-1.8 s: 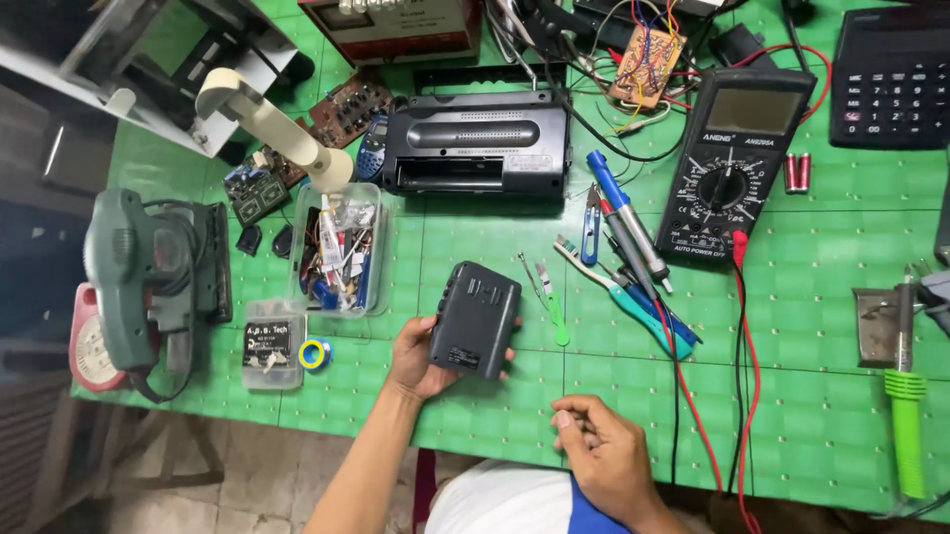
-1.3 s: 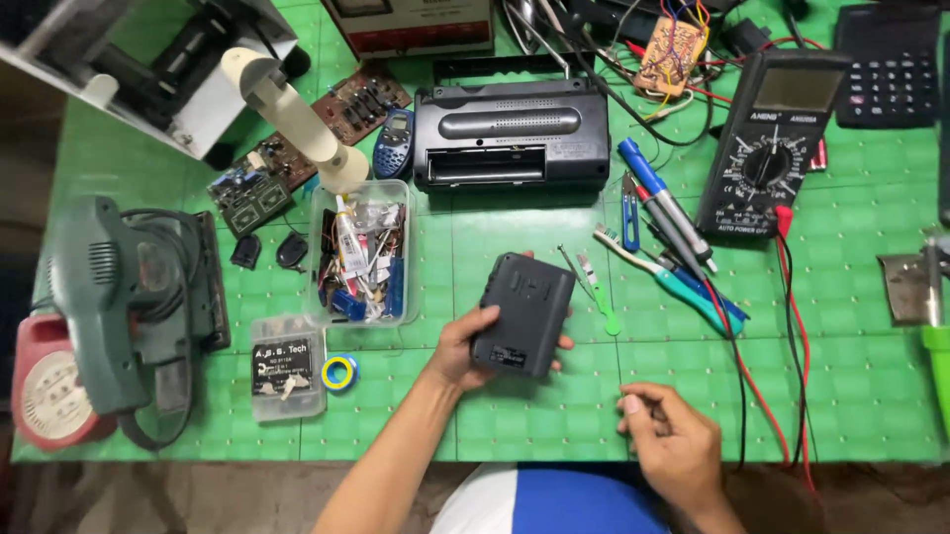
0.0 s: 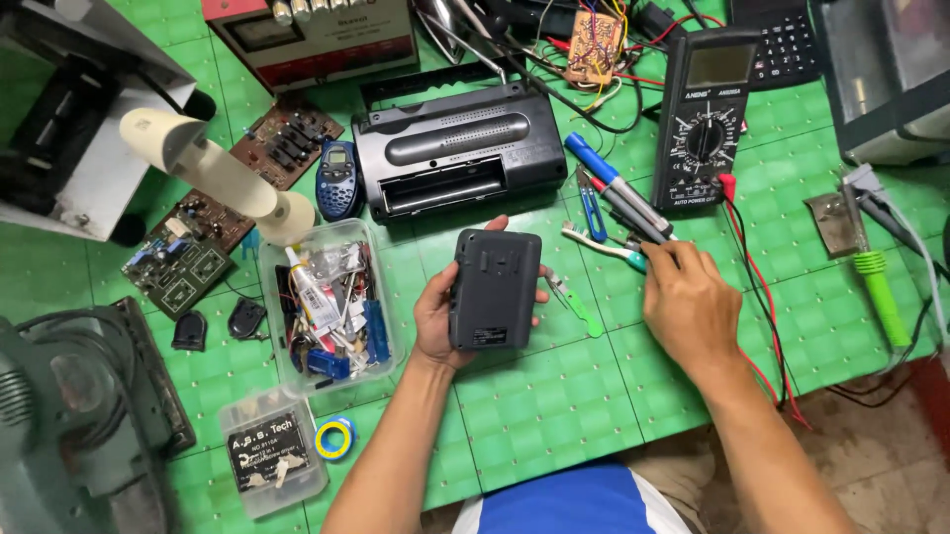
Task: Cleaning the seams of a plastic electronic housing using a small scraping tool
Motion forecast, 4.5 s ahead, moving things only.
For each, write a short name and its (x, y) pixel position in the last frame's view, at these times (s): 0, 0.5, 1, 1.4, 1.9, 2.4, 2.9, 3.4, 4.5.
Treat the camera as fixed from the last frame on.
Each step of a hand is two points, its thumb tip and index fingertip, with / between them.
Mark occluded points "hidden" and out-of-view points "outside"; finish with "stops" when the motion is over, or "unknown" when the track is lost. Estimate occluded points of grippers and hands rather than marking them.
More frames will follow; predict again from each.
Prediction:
black portable cassette player: (494, 289) (504, 287) (506, 291) (503, 295) (497, 287) (513, 302) (516, 307) (517, 310) (498, 296)
blue precision screwdriver: (663, 265) (663, 265) (663, 265) (628, 258) (626, 252) (615, 283) (591, 294) (589, 290) (570, 324)
left hand: (453, 265)/(506, 218) (465, 264)/(512, 219) (469, 267)/(513, 222) (464, 269)/(508, 224) (451, 261)/(499, 219) (496, 289)/(506, 233) (512, 303)/(514, 245) (520, 312)/(519, 249) (472, 261)/(499, 244)
right hand: (655, 266)/(646, 253) (659, 274)/(656, 258) (656, 268)/(656, 258) (650, 268)/(651, 259) (643, 263)/(645, 248) (608, 291)/(596, 264) (603, 304)/(587, 281) (592, 301)/(579, 274) (587, 340)/(569, 317)

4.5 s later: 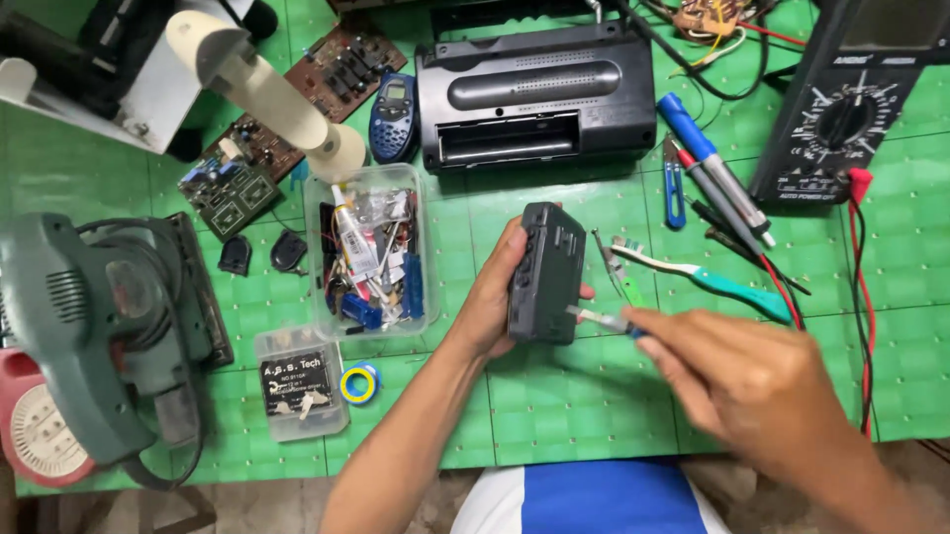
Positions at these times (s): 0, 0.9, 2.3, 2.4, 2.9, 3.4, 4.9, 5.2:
black portable cassette player: (546, 274) (544, 274) (571, 289) (570, 289) (563, 280) (544, 275) (549, 294) (554, 287)
blue precision screwdriver: (626, 326) (597, 342) (687, 315) (682, 308) (708, 339) stops
left hand: (524, 232)/(557, 215) (540, 237)/(544, 214) (563, 294)/(593, 241) (572, 289)/(590, 244) (562, 285)/(557, 253) (537, 278)/(527, 243) (560, 325)/(532, 272) (559, 317)/(521, 270)
right hand: (642, 345)/(626, 316) (609, 352)/(591, 333) (674, 304)/(691, 281) (645, 299)/(659, 262) (610, 269)/(608, 237) (592, 321)/(590, 295) (601, 340)/(648, 304) (589, 349)/(604, 323)

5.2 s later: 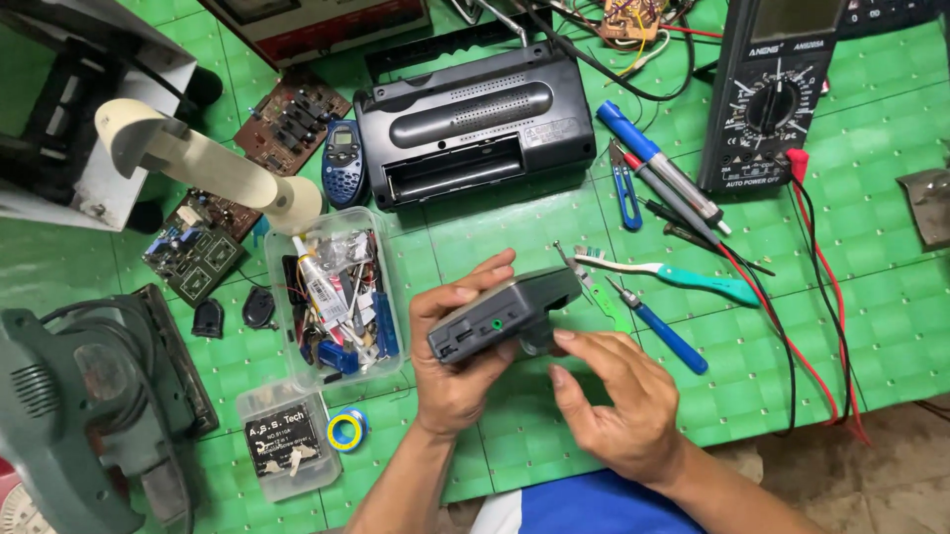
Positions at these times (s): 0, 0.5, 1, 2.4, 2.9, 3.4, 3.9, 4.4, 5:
black portable cassette player: (505, 314) (513, 306) (528, 306) (510, 298) (486, 295) (461, 288) (469, 291) (485, 298) (489, 297)
blue precision screwdriver: (662, 329) (662, 329) (662, 329) (662, 329) (662, 329) (689, 293) (661, 291) (643, 296) (643, 296)
teal and white toothbrush: (668, 273) (668, 273) (668, 273) (668, 273) (668, 273) (660, 261) (647, 263) (658, 276) (658, 276)
red and grey multimeter probe: (669, 197) (669, 197) (669, 197) (669, 197) (669, 197) (669, 197) (669, 197) (673, 201) (673, 226)
black multimeter probe: (680, 223) (680, 223) (680, 223) (680, 223) (680, 223) (680, 223) (680, 223) (681, 219) (676, 250)
left hand: (515, 343)/(469, 303) (511, 323)/(463, 297) (510, 321)/(479, 282) (504, 306)/(477, 266) (413, 289)/(457, 222) (388, 282)/(434, 212) (402, 280)/(450, 218) (422, 280)/(476, 224) (425, 269)/(472, 220)
right hand: (556, 367)/(566, 340) (561, 345)/(558, 310) (561, 357)/(553, 319) (544, 328)/(554, 271) (543, 360)/(568, 291) (685, 289)/(691, 268) (653, 283)/(661, 265) (706, 247)/(721, 227) (717, 278)/(724, 269)

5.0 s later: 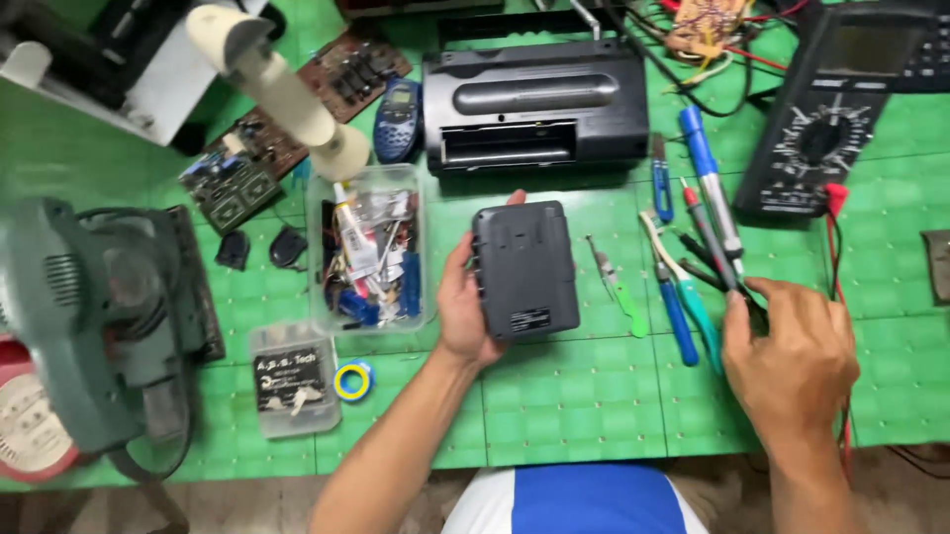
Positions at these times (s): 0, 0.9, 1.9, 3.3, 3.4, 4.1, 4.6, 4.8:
black portable cassette player: (525, 270) (559, 281) (562, 283) (563, 298) (563, 298) (545, 268) (562, 281) (564, 278)
left hand: (471, 231)/(521, 193) (572, 309)/(536, 203) (572, 308)/(545, 216) (570, 324)/(546, 243) (570, 323)/(546, 244) (563, 302)/(550, 226) (563, 297)/(554, 232) (573, 302)/(559, 229)
right hand: (742, 294)/(752, 285) (576, 349)/(582, 276) (601, 347)/(586, 295) (609, 333)/(599, 321) (605, 333)/(603, 311) (508, 289)/(497, 277) (341, 279)/(333, 280) (352, 266)/(350, 272)

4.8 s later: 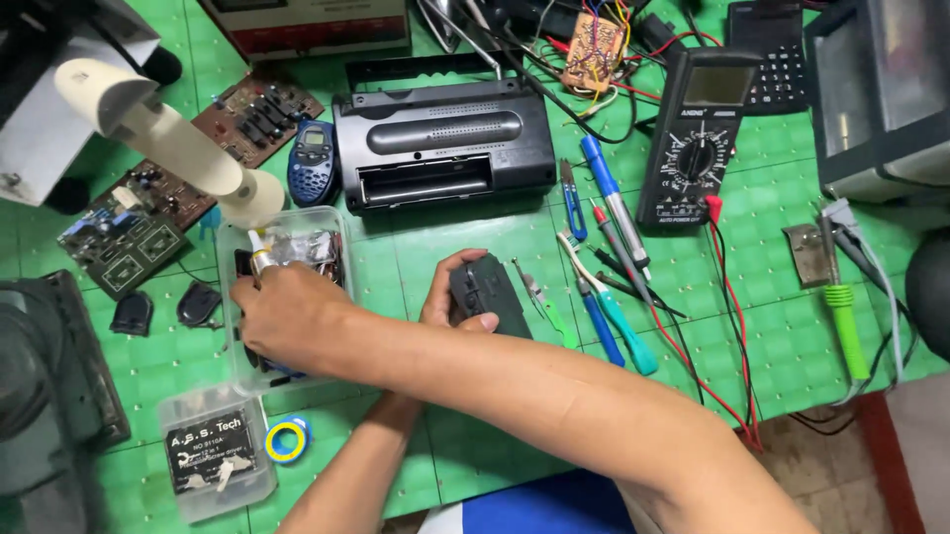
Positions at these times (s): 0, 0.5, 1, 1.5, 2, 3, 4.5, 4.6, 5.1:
black portable cassette player: (488, 300) (501, 279) (506, 310) (508, 313) (517, 326) (488, 328) (505, 342) (502, 344) (510, 350)
white and yellow glue tube: (261, 257) (246, 266) (228, 278) (224, 280) (255, 274) (255, 306) stops
left hand: (499, 321)/(479, 253) (508, 318)/(485, 266) (511, 310)/(489, 257) (515, 306)/(497, 262) (511, 307)/(500, 261) (494, 323)/(485, 256) (502, 319)/(504, 299) (500, 314)/(501, 289) (513, 318)/(512, 279)
right hand: (270, 313)/(268, 319) (284, 294)/(268, 299) (280, 291)/(263, 290) (287, 295)/(266, 284) (292, 329)/(275, 327) (336, 240)/(326, 250) (316, 307)/(325, 307) (312, 311)/(316, 316) (303, 313)/(296, 320)

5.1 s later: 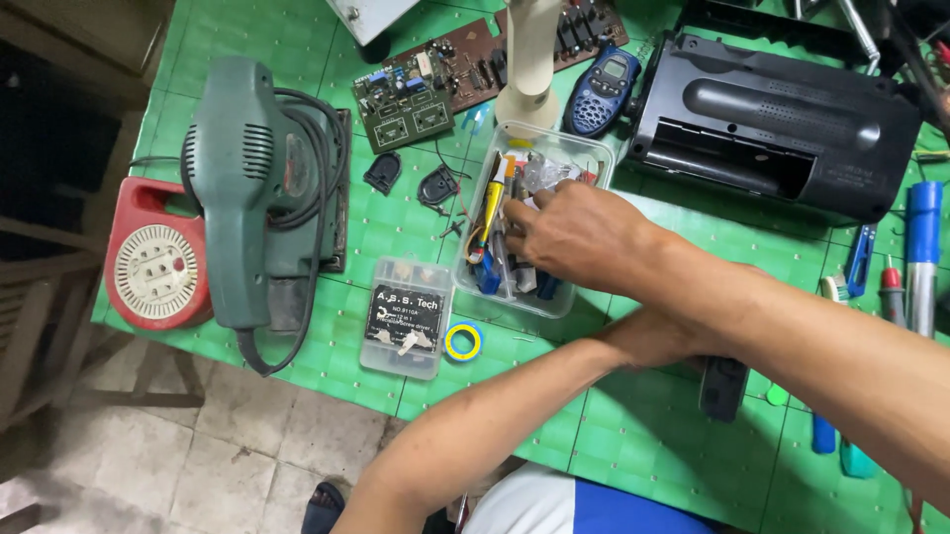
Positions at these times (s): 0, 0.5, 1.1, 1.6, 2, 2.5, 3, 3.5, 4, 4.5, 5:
black portable cassette player: (724, 374) (726, 367) (729, 352) (731, 357) (729, 334) (729, 325) stops
flat metal pry tool: hidden hidden (545, 197) (625, 198) (764, 331) (902, 462) (910, 421) (897, 418) (898, 424) (873, 414) (891, 421)
left hand: (759, 346)/(759, 303) (745, 355)/(753, 300) (751, 346)/(751, 310) (754, 351)/(750, 276) (748, 344)/(750, 266) (740, 325)/(725, 251) (750, 327)/(711, 243) (756, 335)/(712, 244) (760, 342)/(714, 247) (766, 357)/(714, 254) (767, 355)/(713, 255)
right hand: (540, 240)/(528, 243) (537, 243)/(537, 242) (534, 205)/(523, 201) (648, 226)/(639, 114) outside (843, 459)/(836, 438) (805, 390)/(812, 382) (813, 373)/(810, 378) (816, 377)/(812, 387) (804, 379)/(807, 393) (808, 376)/(803, 388)

